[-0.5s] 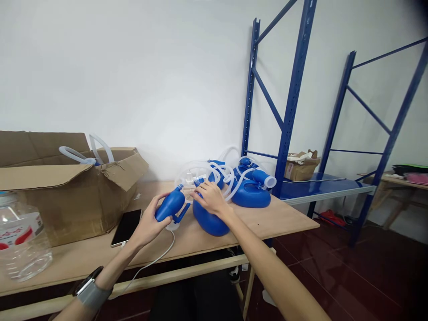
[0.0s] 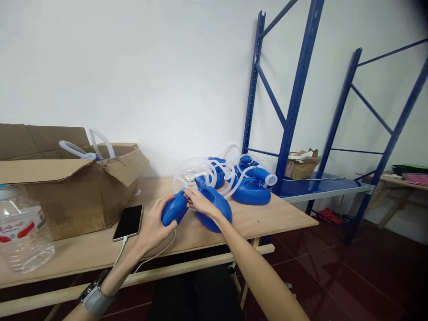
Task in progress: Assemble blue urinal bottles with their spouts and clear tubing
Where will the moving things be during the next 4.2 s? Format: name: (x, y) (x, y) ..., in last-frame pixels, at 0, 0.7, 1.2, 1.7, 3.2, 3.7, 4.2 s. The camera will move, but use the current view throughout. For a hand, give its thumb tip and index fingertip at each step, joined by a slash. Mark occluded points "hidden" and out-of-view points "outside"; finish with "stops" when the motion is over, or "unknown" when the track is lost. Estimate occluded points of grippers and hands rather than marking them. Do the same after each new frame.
blue spout with handle: (175, 209) (168, 209) (164, 211) (167, 211) (157, 214) (155, 214) (161, 209)
clear corrugated tubing: (190, 171) (185, 172) (188, 171) hidden (187, 164) (183, 164) (190, 159)
left hand: (172, 219)/(174, 198) (166, 219)/(167, 201) (163, 210)/(161, 202) (167, 219)/(165, 202) (149, 214)/(149, 216) (151, 215)/(148, 209) (157, 210)/(154, 203)
right hand: (183, 188)/(189, 198) (175, 192)/(180, 198) (173, 193)/(176, 200) unknown

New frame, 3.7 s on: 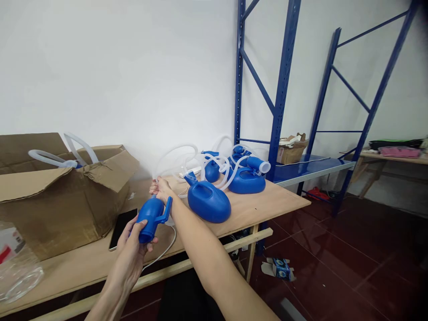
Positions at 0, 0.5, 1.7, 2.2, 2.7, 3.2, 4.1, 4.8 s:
blue urinal bottle: (209, 202) (209, 202) (219, 205) (220, 204) (221, 203) stops
blue spout with handle: (151, 217) (156, 212) (154, 200) stops
clear corrugated tubing: (175, 161) (181, 154) (197, 166) (193, 167) (191, 168) (183, 186) (184, 214) (184, 214)
left hand: (147, 218)/(143, 212) (152, 212)/(148, 206) (194, 180)/(196, 178) (193, 181)/(197, 182) (193, 177)/(194, 180) (182, 170)/(180, 177) (201, 184)/(187, 185) (193, 182)/(185, 186)
right hand: (154, 175)/(154, 179) (172, 166)/(167, 173) (200, 190)/(198, 181) unknown

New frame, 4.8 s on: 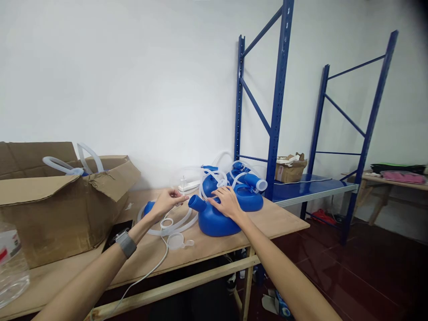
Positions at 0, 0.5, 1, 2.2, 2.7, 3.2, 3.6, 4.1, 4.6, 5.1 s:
blue urinal bottle: (218, 218) (218, 219) (218, 221) (219, 219) (225, 211) stops
blue spout with handle: (149, 210) (149, 210) (149, 210) (149, 210) (149, 210) (149, 210) (152, 210) (151, 207) (150, 205) (155, 188)
translucent cap with tether: (176, 241) (176, 241) (176, 241) (176, 241) (176, 241) (172, 234) (172, 228) stops
left hand: (190, 196)/(181, 199) (199, 195)/(196, 194) (199, 196)/(198, 197) (203, 206)/(202, 189) (166, 228)/(169, 227) (168, 223)/(167, 224) (152, 208)/(152, 209) unknown
right hand: (206, 199)/(209, 197) (209, 200)/(213, 200) (209, 200)/(213, 201) (210, 197)/(215, 204) (183, 214)/(182, 215) (174, 235)/(169, 224) (178, 227)/(174, 220) (179, 226)/(176, 222) (179, 226)/(175, 221) (172, 216)/(175, 193)

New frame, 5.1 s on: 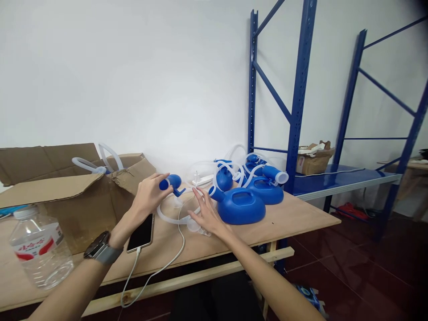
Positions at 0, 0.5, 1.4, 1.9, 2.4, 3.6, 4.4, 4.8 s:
blue spout with handle: (172, 183) (208, 203) (230, 226) (182, 199) (170, 204) (215, 212) (215, 215) (226, 229)
white spout ring: hidden (198, 195) (218, 226) (169, 200) (156, 199) (222, 211) (217, 210) (222, 209)
translucent cap with tether: (194, 225) (194, 225) (194, 225) (194, 225) (198, 221) (224, 219) (206, 205) (209, 203)
left hand: (172, 185)/(171, 176) (199, 196)/(202, 182) (224, 235)/(225, 203) (172, 187)/(173, 191) (167, 194)/(158, 192) (217, 221)/(231, 213) (215, 213)/(214, 207) (220, 210)/(218, 200)
right hand: (189, 210)/(190, 187) (200, 210)/(200, 186) (222, 233)/(217, 203) (210, 235)/(207, 216) (207, 238)/(202, 234) (242, 202)/(230, 199) (233, 209)/(218, 199) (229, 214)/(231, 193)

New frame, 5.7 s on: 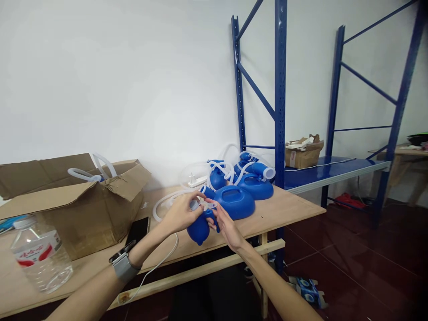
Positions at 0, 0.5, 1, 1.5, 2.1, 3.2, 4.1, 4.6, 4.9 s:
blue spout with handle: (199, 228) (203, 225) (202, 227) (203, 225) (206, 221) (209, 221) (152, 215) (160, 222) (161, 223)
white spout ring: hidden hidden hidden hidden hidden hidden (134, 221) (141, 224) (141, 228)
translucent cap with tether: (199, 204) (201, 207) hidden hidden hidden hidden (133, 222) (139, 224) (139, 227)
left hand: (205, 204)/(206, 202) (209, 205)/(203, 213) (206, 213)/(204, 220) (205, 212)/(202, 218) (207, 214)/(204, 216) (213, 211)/(208, 217) (147, 212)/(142, 211) (153, 215)/(148, 218) (153, 217)/(146, 221)
right hand: (215, 203)/(203, 200) (211, 206)/(204, 204) (207, 213)/(204, 204) (209, 217)/(203, 204) (212, 216)/(205, 201) (217, 216)/(211, 200) (211, 204)/(209, 186) (184, 224)/(183, 218) (183, 222)/(182, 220)

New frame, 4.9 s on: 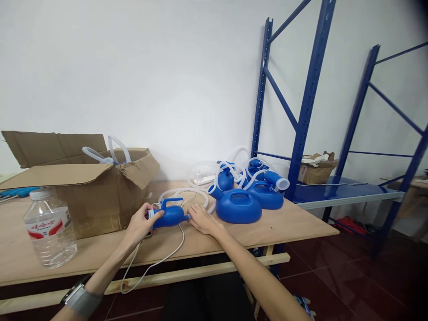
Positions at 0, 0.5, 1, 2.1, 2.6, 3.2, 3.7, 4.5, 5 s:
blue spout with handle: (171, 216) (178, 221) (172, 214) (140, 229) (146, 225) (157, 220) (159, 219) stops
clear corrugated tubing: (187, 198) (189, 198) (191, 197) (184, 206) (183, 206) (193, 205) (196, 207) (202, 204) (204, 200)
white spout ring: (151, 218) (163, 228) (154, 217) (111, 245) (120, 238) (133, 231) (136, 229) (140, 229) (140, 229)
translucent cap with tether: (149, 217) (160, 228) (152, 218) (108, 247) (117, 239) (130, 232) (134, 230) stops
left hand: (165, 209)/(156, 211) (177, 224)/(165, 216) (168, 215)/(158, 205) (130, 232)/(116, 229) (138, 226)/(125, 223) (150, 220)/(138, 217) (152, 218)/(141, 216) (157, 219)/(145, 215) (156, 219)/(143, 218)
right hand: (189, 218)/(189, 216) (191, 221)/(190, 223) (187, 220)/(184, 213) (197, 190)/(195, 200) (178, 208)/(178, 219) (180, 217)/(177, 223) (179, 217)/(179, 225) (180, 216)/(177, 224) (183, 211)/(180, 218)

